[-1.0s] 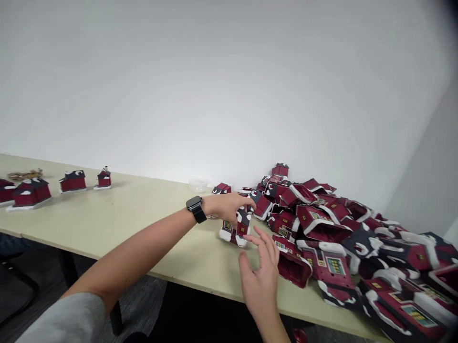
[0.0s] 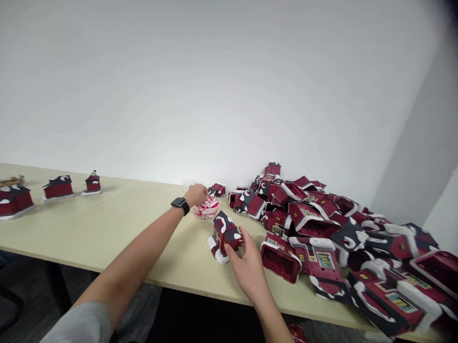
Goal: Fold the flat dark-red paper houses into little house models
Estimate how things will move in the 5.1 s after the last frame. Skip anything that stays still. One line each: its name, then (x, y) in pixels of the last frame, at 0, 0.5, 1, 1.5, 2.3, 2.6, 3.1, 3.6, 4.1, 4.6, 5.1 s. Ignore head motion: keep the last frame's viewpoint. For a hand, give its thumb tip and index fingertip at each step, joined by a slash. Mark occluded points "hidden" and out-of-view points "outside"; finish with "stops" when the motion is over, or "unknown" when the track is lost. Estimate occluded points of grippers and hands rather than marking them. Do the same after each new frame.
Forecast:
dark-red house model with snowy roof: (225, 237) (224, 236) (224, 238) (222, 239) (222, 243) (222, 246) (223, 245) (222, 246) (220, 248) (225, 246) (225, 247)
red-and-white striped awning piece: hidden hidden (197, 238) (200, 243) (207, 243) (213, 240) (214, 238) (214, 240) (202, 229) (193, 222) (199, 221)
left hand: (206, 197)/(205, 198) (198, 227)/(197, 226) (194, 241)/(193, 240) (197, 250)/(206, 239) (209, 255)/(213, 229) (218, 252)/(220, 228) (216, 247)/(219, 229) (212, 244)/(219, 231) (203, 224)/(206, 220) (192, 219)/(188, 218) (199, 224)/(201, 223)
right hand: (230, 243)/(240, 225) (229, 244)/(232, 229) (225, 246)/(238, 224) (224, 249)/(237, 223) (213, 253)/(232, 221) (214, 255)/(232, 224) (215, 256)/(232, 224) (214, 258)/(231, 224) (214, 258)/(231, 225) (218, 254)/(235, 224) (219, 253)/(236, 224)

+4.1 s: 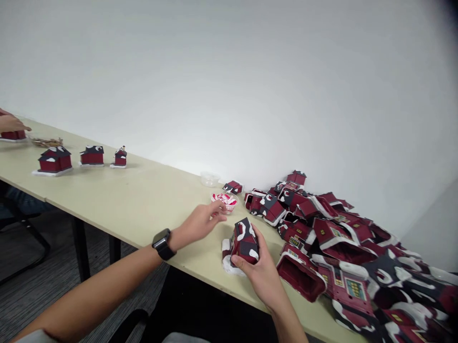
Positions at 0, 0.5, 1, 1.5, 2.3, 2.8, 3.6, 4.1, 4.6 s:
dark-red house model with snowy roof: (242, 246) (243, 244) (246, 246) (244, 245) (249, 247) (250, 249) (259, 247) stops
red-and-white striped awning piece: (220, 222) (210, 213) (216, 213) (238, 223) (248, 234) (244, 238) (241, 236) stops
left hand: (225, 218)/(227, 215) (209, 210)/(205, 208) (217, 216)/(218, 216) (240, 224)/(246, 222) (242, 231)/(254, 234) (241, 234)/(250, 243) (240, 237)/(246, 230) (244, 245)/(248, 232) (246, 242)/(249, 232)
right hand: (234, 254)/(251, 224) (238, 251)/(256, 225) (239, 250)/(256, 225) (247, 246)/(253, 229) (254, 244)/(249, 233) (249, 249)/(249, 232) (239, 251)/(259, 226) (240, 254)/(259, 226) (236, 253)/(258, 225)

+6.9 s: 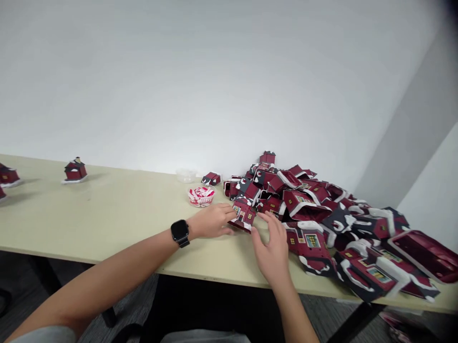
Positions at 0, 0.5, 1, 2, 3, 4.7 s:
dark-red house model with snowy roof: (243, 215) (236, 225) (234, 230) (234, 230) (242, 229) (232, 239)
red-and-white striped awning piece: hidden hidden hidden (207, 195) (243, 224) (232, 234)
left hand: (235, 231)/(235, 222) (214, 199)/(210, 200) (214, 203)/(200, 207) (210, 194)/(206, 195) (236, 219)/(250, 225) (235, 200)/(233, 217)
right hand: (256, 227)/(258, 216) (241, 235)/(259, 210) (238, 235)/(251, 215) (240, 236)/(248, 217) (246, 229)/(249, 226) (234, 240)/(240, 228)

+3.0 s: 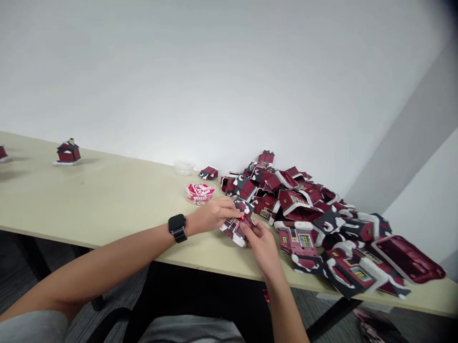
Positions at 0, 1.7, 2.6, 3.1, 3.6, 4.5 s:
dark-red house model with snowy roof: (238, 222) (228, 229) (104, 186) (9, 149) stops
dark-red house model with snowy roof: (243, 188) (243, 188) (243, 188) (243, 188) (243, 198) (241, 222)
red-and-white striped awning piece: (240, 216) (228, 226) (83, 176) outside stops
left hand: (233, 212)/(245, 219) (233, 193)/(229, 210) (115, 181)/(104, 164) (156, 185)/(156, 174) unknown
right hand: (241, 222)/(243, 220) (229, 232)/(235, 221) (239, 227)/(241, 218) (237, 228)/(236, 221) (239, 228)/(235, 221) (238, 226)/(247, 209)

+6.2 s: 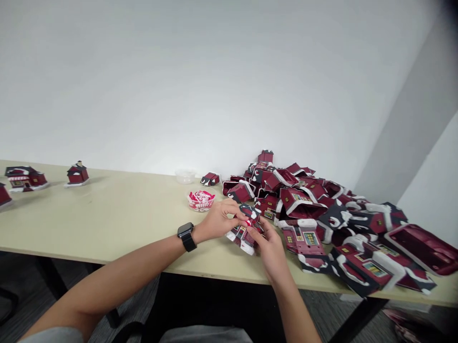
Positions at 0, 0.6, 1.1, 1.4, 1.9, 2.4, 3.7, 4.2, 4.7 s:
dark-red house model with snowy roof: (245, 228) (247, 229) (245, 229) (244, 230) (243, 234) (241, 234) (108, 212) (3, 183) (3, 183)
red-and-white striped awning piece: (245, 222) (249, 221) (249, 222) (249, 222) (247, 222) (244, 223) hidden outside outside
left hand: (249, 221)/(248, 222) (242, 220)/(250, 223) (241, 219)/(249, 226) (240, 218)/(249, 223) (244, 220)/(249, 220) (239, 219)/(248, 226) (127, 198)/(122, 186) (126, 193)/(121, 182) (245, 198)/(235, 194)
right hand: (248, 225)/(251, 215) (250, 225)/(251, 215) (249, 226)/(252, 216) (251, 225)/(251, 216) (253, 221)/(248, 219) (252, 223)/(251, 218) (241, 235)/(245, 219) (241, 234)/(243, 220) (242, 232)/(241, 222)

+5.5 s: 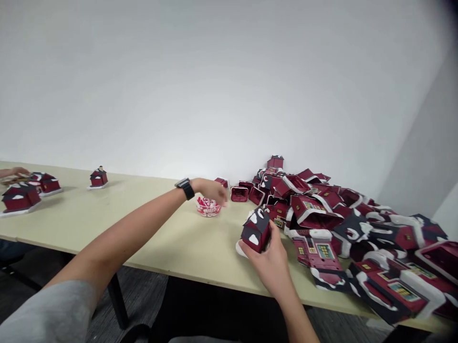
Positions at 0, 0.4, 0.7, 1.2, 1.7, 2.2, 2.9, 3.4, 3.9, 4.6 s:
dark-red house model with snowy roof: (255, 232) (249, 237) (261, 233) (263, 233) (260, 234) (259, 236) (258, 235) (254, 236) (250, 241) (166, 226)
red-and-white striped awning piece: hidden (204, 196) (221, 203) (265, 221) (263, 221) (259, 220) (257, 223) (254, 223) hidden hidden
left hand: (225, 208)/(225, 207) (203, 199)/(205, 201) (244, 220)/(242, 224) (261, 224)/(262, 223) (256, 222)/(258, 225) (254, 223)/(258, 224) (246, 222)/(253, 225) (244, 223)/(249, 227) (264, 208)/(250, 218) (180, 210)/(178, 205)
right hand: (242, 239)/(263, 219) (241, 239)/(256, 220) (261, 231)/(259, 225) (272, 229)/(262, 224) (271, 230)/(258, 226) (270, 231)/(254, 227) (269, 230)/(254, 226) (262, 232)/(250, 230) (254, 242)/(246, 236) (244, 248)/(248, 226)

